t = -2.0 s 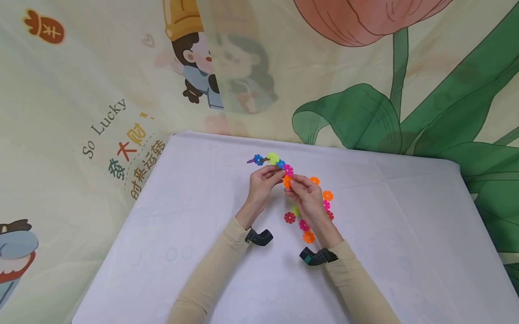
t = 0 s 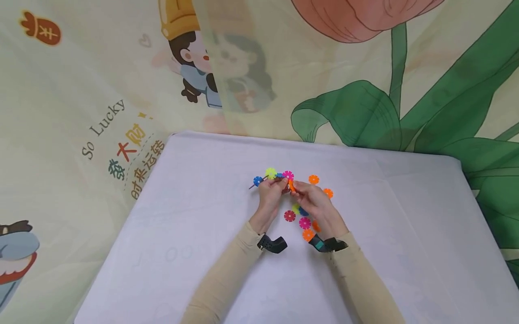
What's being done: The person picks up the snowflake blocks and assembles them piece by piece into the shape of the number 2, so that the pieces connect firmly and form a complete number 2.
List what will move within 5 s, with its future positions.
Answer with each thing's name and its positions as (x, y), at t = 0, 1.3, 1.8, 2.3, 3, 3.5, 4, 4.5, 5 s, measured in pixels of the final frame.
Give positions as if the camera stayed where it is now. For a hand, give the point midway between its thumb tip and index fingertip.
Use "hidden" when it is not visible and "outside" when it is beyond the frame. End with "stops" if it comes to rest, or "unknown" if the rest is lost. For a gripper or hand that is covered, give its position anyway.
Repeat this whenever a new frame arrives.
orange snowflake block: (292, 186) (305, 186) (300, 192) (298, 191) (297, 184) (295, 187) (289, 186) (286, 181) (288, 182)
orange snowflake block: (328, 193) (328, 193) (328, 193) (328, 193) (328, 193) (328, 193) (328, 193) (317, 198) (310, 198)
right hand: (291, 181) (298, 175) (293, 183) (296, 182) (294, 186) (292, 189) (292, 186) (310, 200) (309, 199)

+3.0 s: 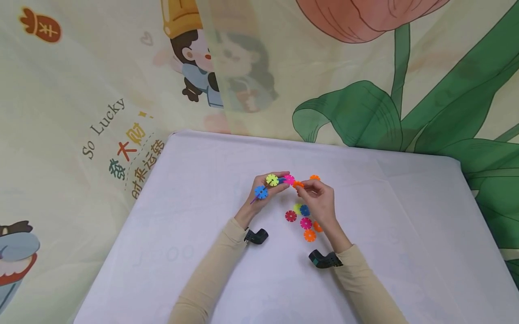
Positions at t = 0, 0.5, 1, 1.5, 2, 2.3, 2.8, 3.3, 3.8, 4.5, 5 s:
multicolored snowflake block chain: (273, 180) (272, 183) (267, 179) (263, 177) (266, 176) (266, 176) (266, 175) (266, 174) (263, 174) (264, 177) (260, 173)
orange snowflake block: (298, 184) (297, 188) (291, 187) (287, 181) (289, 182) (290, 182) (289, 180) (291, 181) (287, 182) (289, 187) (284, 183)
orange snowflake block: (330, 194) (330, 194) (330, 194) (318, 199) (312, 199) (305, 195) (295, 191) (294, 189) stops
left hand: (287, 180) (288, 184) (282, 181) (278, 176) (280, 176) (280, 176) (280, 174) (281, 174) (285, 177) (289, 182) (283, 182)
right hand: (296, 186) (294, 190) (293, 187) (311, 201) (311, 200) (306, 194) (297, 186) (296, 185) stops

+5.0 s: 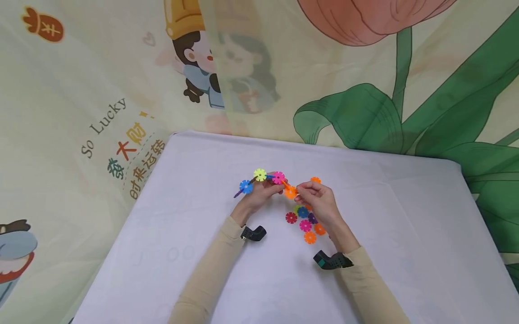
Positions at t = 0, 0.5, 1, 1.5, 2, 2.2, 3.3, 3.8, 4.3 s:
orange snowflake block: (285, 184) (279, 178) stops
orange snowflake block: (291, 193) (285, 185) (285, 182) stops
red snowflake block: (291, 218) (291, 218) (289, 205) (293, 194) (294, 192) (293, 191) (294, 189) (293, 188) (291, 186)
right hand: (295, 190) (289, 220) (290, 206) (294, 193) (295, 192) (295, 191) (294, 189) (293, 187) (290, 187)

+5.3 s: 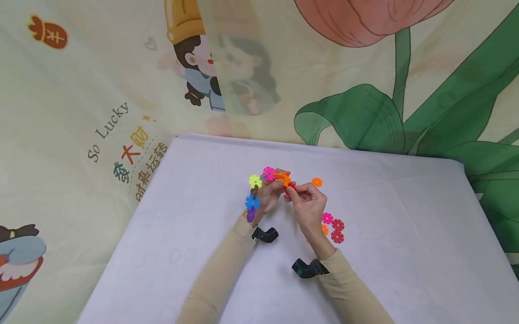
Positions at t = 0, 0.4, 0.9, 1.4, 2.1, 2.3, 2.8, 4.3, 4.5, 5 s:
multicolored snowflake block chain: (256, 181) (259, 184) (254, 184) (251, 182) (253, 182) (252, 182) (256, 180) (251, 183) (250, 178) (248, 167)
red snowflake block: (291, 186) (292, 186) (290, 186) (294, 188) (289, 192) (289, 190) (293, 186) (286, 184) (285, 185) (280, 191)
right hand: (289, 188) (289, 188) (287, 187) (291, 188) (286, 194) (286, 193) (287, 191) (279, 188) (277, 190) (285, 198)

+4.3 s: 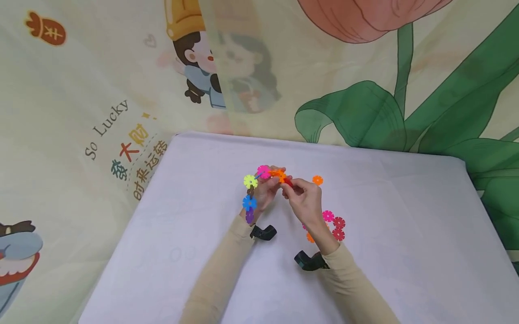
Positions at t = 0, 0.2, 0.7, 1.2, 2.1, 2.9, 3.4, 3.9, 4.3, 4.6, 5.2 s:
multicolored snowflake block chain: (251, 181) (251, 176) (249, 165) (253, 159) (257, 158) (254, 169) (250, 165) (250, 167) (252, 169) (253, 173) (253, 180)
orange snowflake block: (273, 173) (273, 173) (275, 172) (276, 170) (281, 165) (279, 166) (274, 159) (273, 160) (276, 163) (277, 167) (276, 169)
orange snowflake block: (281, 176) (281, 177) (281, 179) (282, 178) (287, 172) (287, 171) (283, 163) (282, 162) (283, 165) (286, 169) (285, 171)
red snowflake block: (287, 182) (286, 184) (281, 190) (279, 189) (285, 182) (292, 179) (289, 173) (289, 171) (291, 173) (293, 177) (292, 178)
yellow snowflake block: hidden hidden hidden (301, 208) (289, 200) (292, 189) (293, 183) (292, 182) (293, 184) (295, 187) (295, 188)
left hand: (278, 174) (278, 174) (277, 173) (280, 171) (284, 167) (289, 171) (286, 169) (285, 168) (286, 171) (288, 176) (290, 178)
right hand: (280, 186) (278, 188) (286, 197) (301, 211) (292, 194) (294, 182) (297, 181) stops

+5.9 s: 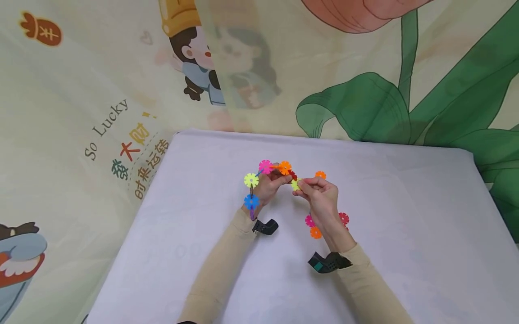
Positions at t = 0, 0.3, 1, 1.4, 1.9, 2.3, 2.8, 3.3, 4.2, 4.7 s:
multicolored snowflake block chain: (252, 179) (253, 182) (266, 148) (268, 145) (265, 143) (257, 140) (252, 144) (254, 148) (252, 152) (254, 158)
orange snowflake block: (275, 167) (276, 168) (291, 158) (292, 157) (288, 155) (280, 150) (277, 149) (277, 148) (277, 151) (278, 158)
orange snowflake block: (285, 167) (285, 169) (295, 166) (298, 165) (294, 163) (286, 157) (284, 154) (285, 153) (284, 155) (286, 161)
red snowflake block: (293, 176) (293, 177) (295, 176) (295, 175) (292, 174) (285, 168) (285, 165) (286, 163) (287, 164) (288, 170)
yellow snowflake block: (296, 184) (296, 184) (291, 185) (291, 184) (290, 181) (284, 176) (287, 173) (289, 171) (290, 172) (291, 179)
orange snowflake block: hidden hidden hidden hidden hidden (316, 198) (314, 195) (292, 182) (291, 182) (291, 187)
right hand: (299, 179) (299, 179) (295, 183) (295, 183) (295, 182) (312, 196) (310, 195) (293, 185) (291, 186) (289, 192)

